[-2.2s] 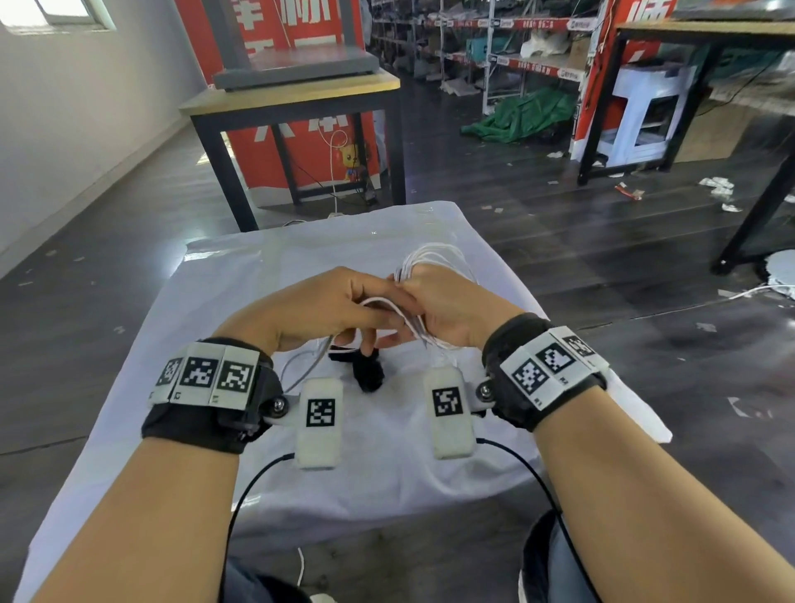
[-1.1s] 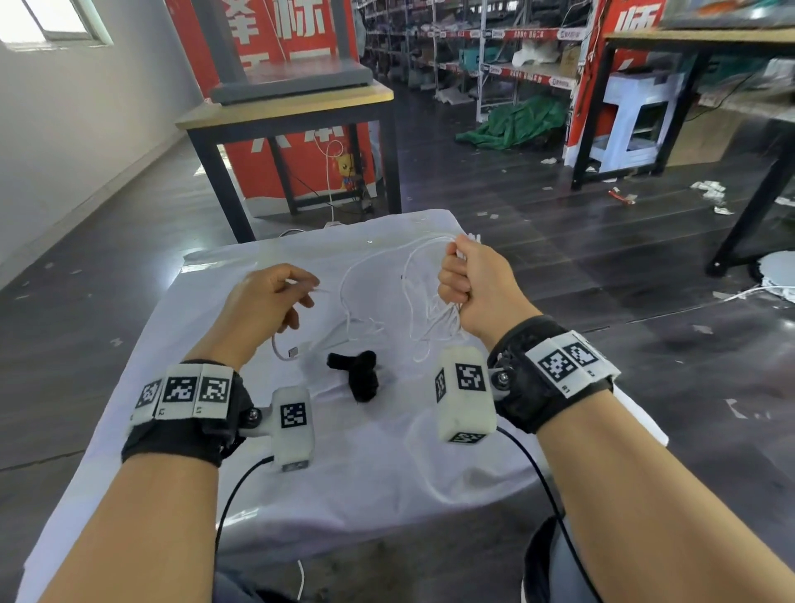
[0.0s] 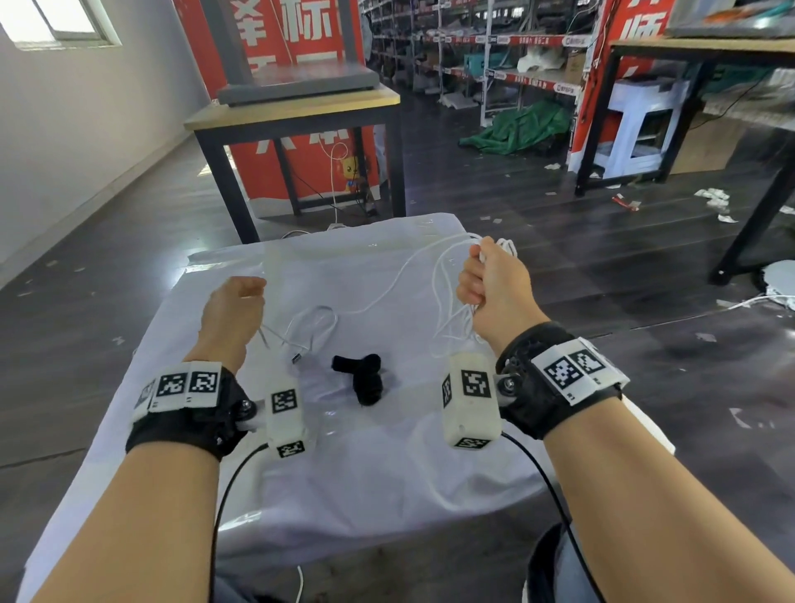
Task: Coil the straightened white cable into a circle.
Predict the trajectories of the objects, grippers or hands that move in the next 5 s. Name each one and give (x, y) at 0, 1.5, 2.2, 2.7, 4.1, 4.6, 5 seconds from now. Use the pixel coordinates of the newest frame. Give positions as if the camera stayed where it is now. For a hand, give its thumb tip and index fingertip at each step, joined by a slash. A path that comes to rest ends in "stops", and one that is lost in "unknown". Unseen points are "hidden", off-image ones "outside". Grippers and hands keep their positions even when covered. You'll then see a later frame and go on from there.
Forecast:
white cable: (452, 283) (392, 284) (372, 292) (369, 287) (380, 290) (413, 263) (446, 252)
left hand: (250, 301)/(262, 279) (352, 274)/(355, 276) (323, 260)/(327, 264) (329, 263)/(328, 278) (350, 261)/(359, 284) (323, 252)/(335, 250) (301, 259)/(312, 268)
right hand: (483, 249)/(477, 255) (421, 228)/(420, 249) (391, 265)/(391, 293) (403, 248)/(398, 265) (434, 220)/(429, 237) (481, 211)/(491, 223) (523, 210)/(517, 222)

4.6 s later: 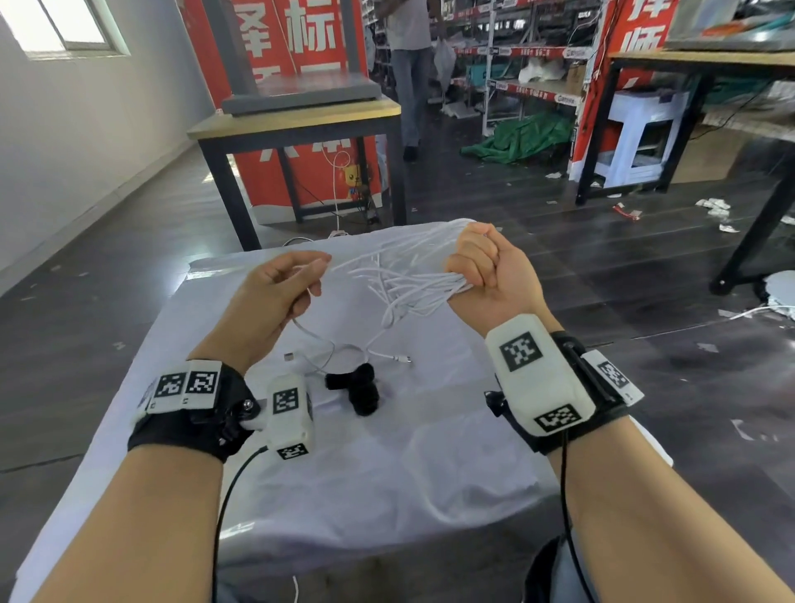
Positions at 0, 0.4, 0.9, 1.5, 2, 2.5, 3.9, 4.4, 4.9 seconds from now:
white cable: (410, 274) (443, 263) (398, 274) (465, 260) (423, 268) (413, 308) (437, 301) (431, 305) (442, 287)
left hand: (321, 262)/(333, 260) (299, 269)/(310, 277) (312, 279)/(318, 288) (345, 330)/(348, 335) (392, 357)/(405, 349) (393, 344)/(405, 334) (252, 320)/(265, 298) (384, 303)/(394, 306) (302, 261)/(304, 273)
right hand: (477, 222)/(487, 235) (519, 222)/(513, 234) (460, 211)/(451, 231) (553, 218)/(518, 227) (397, 259)/(383, 263) (385, 287)/(391, 307) (441, 251)/(436, 273) (433, 250)/(429, 276) (472, 237)/(455, 258)

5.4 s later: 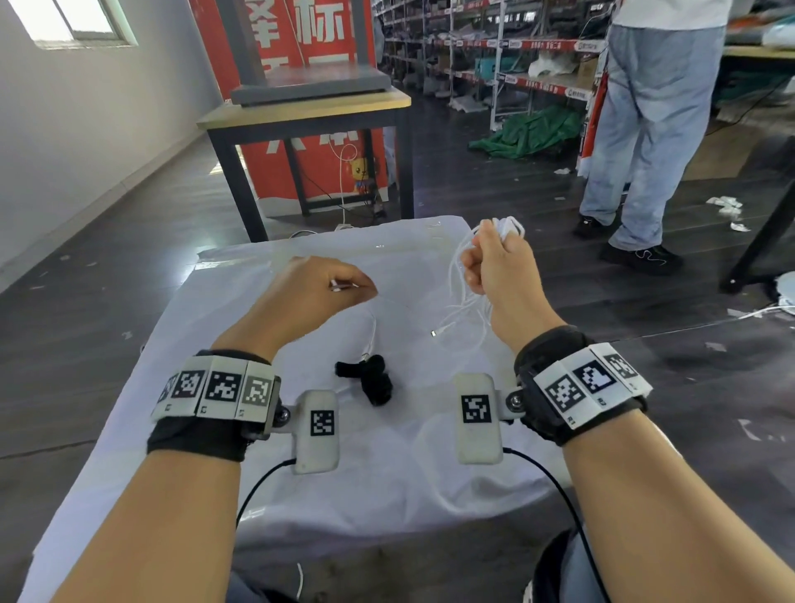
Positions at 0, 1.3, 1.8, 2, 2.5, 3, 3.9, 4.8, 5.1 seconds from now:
white cable: (470, 281) (404, 281) (386, 291) (381, 287) (389, 294) (408, 273) (497, 249) (445, 304) (437, 320)
left hand: (373, 287)/(378, 289) (365, 272)/(379, 275) (351, 262)/(352, 260) (348, 253)/(350, 252) (361, 269)/(359, 260) (357, 254)/(390, 263) (338, 275)/(341, 278) (406, 321)/(419, 315) (415, 303)/(399, 260)
right hand: (487, 225)/(474, 248) (437, 221)/(439, 244) (424, 241)/(425, 257) (422, 233)/(416, 252) (429, 230)/(424, 252) (464, 198)/(460, 227) (595, 217)/(567, 220) (420, 247)/(414, 273) (408, 262)/(408, 291)

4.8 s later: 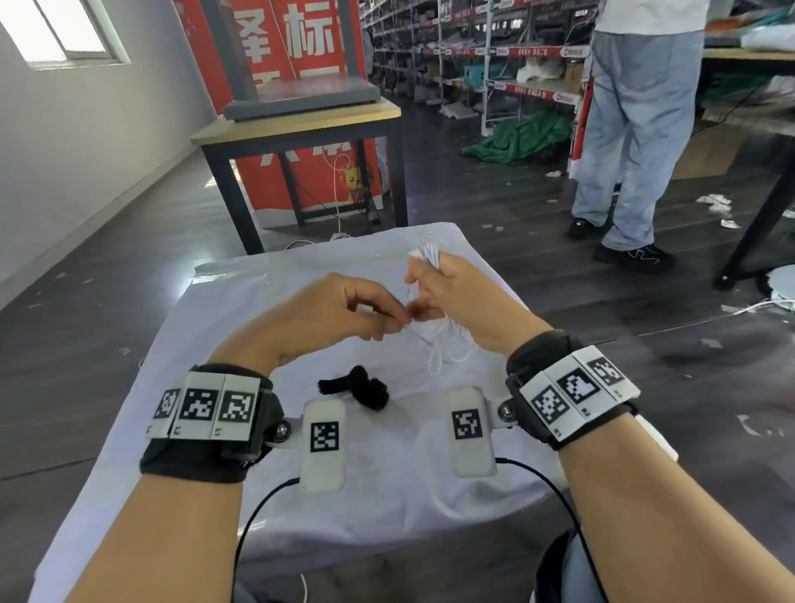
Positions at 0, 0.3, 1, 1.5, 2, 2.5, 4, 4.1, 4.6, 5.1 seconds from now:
white cable: (437, 311) (430, 326) (381, 337) (378, 326) (377, 328) (392, 346) (378, 314) (378, 315) (390, 329) (386, 323)
left hand: (399, 329)/(412, 323) (408, 311)/(391, 270) (365, 274)/(382, 276) (338, 277)/(350, 270) (343, 278)/(355, 276) (376, 294)/(395, 290) (344, 274)/(354, 277) (344, 273)/(355, 277) (377, 271)/(386, 281) (368, 266)/(381, 269)
right hand: (411, 256)/(407, 282) (400, 271)/(401, 300) (385, 317)/(390, 322) (392, 278)/(379, 288) (390, 284)/(388, 300) (380, 308)/(374, 317) (422, 267)/(409, 255) (427, 263)/(419, 256) (442, 253)/(439, 272) (413, 248)/(414, 230)

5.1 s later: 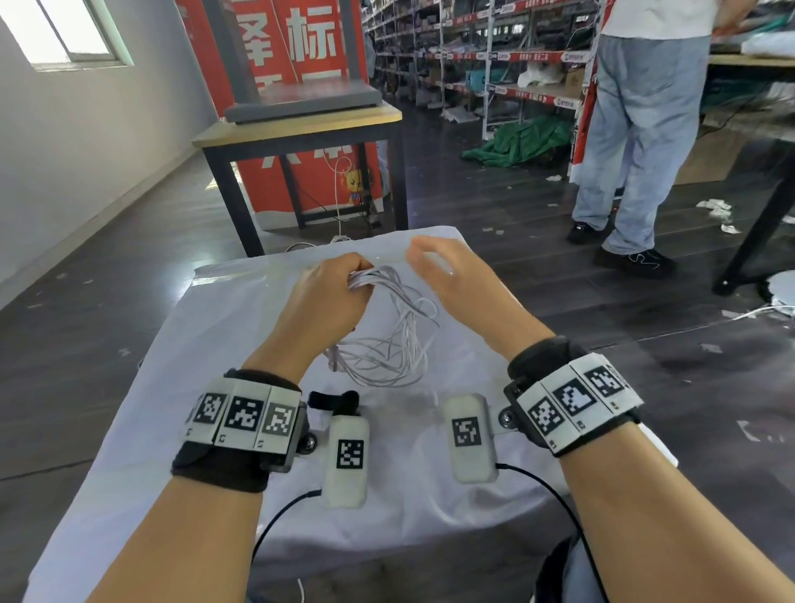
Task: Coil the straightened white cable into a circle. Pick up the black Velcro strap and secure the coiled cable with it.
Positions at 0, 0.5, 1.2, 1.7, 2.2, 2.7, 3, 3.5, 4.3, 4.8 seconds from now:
white cable: (385, 327) (382, 308) (381, 322) (387, 342) (378, 323) (381, 327) (381, 332) (385, 322) (412, 307) (409, 311)
left hand: (367, 270)/(380, 273) (344, 257)/(363, 247) (338, 283)/(344, 285) (386, 298)/(387, 299) (327, 283)/(351, 271) (329, 298)/(354, 270) (329, 301)/(354, 278) (347, 286)/(353, 275) (332, 321)/(324, 332) (339, 351)/(345, 346)
right hand: (413, 252)/(413, 234) (410, 309)/(404, 307) (392, 269)/(389, 310) (389, 279)/(394, 318) (382, 278)/(382, 320) (376, 285)/(377, 325) (379, 290)/(387, 329) (403, 268)/(402, 301) (442, 258)/(431, 285) (432, 260)/(421, 291)

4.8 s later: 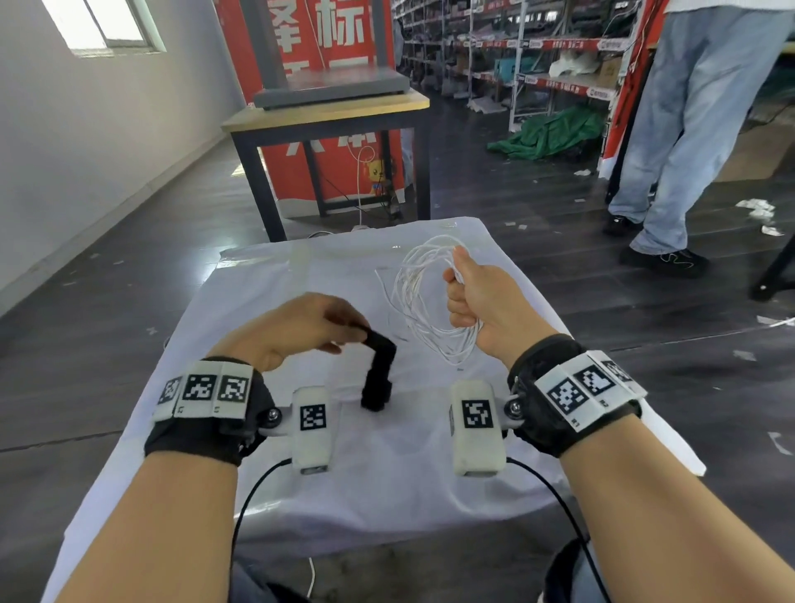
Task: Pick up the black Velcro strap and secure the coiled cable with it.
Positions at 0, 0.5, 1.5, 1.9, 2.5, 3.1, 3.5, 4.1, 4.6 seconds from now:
white cable: (432, 298) (406, 312) (402, 346) (409, 343) (416, 345) (409, 345) (408, 347) stops
black Velcro strap: (379, 367) (411, 318) (356, 298) (396, 310) (403, 315) (396, 297) (385, 289) (380, 289) (392, 273)
left hand: (361, 335)/(367, 331) (393, 261)/(395, 261) (255, 253)/(256, 255) (373, 276)/(387, 271) (404, 308)/(393, 301) (398, 274)/(400, 281) (403, 287)/(396, 285) (403, 287)/(403, 285) (398, 264)/(397, 260)
right hand: (458, 248)/(446, 279) (401, 280)/(435, 291) (412, 322)/(401, 341) (412, 310)/(406, 328) (412, 314)/(402, 326) (407, 313)/(404, 316) (404, 311)/(413, 323) (404, 307)/(398, 332) (389, 311)/(398, 344)

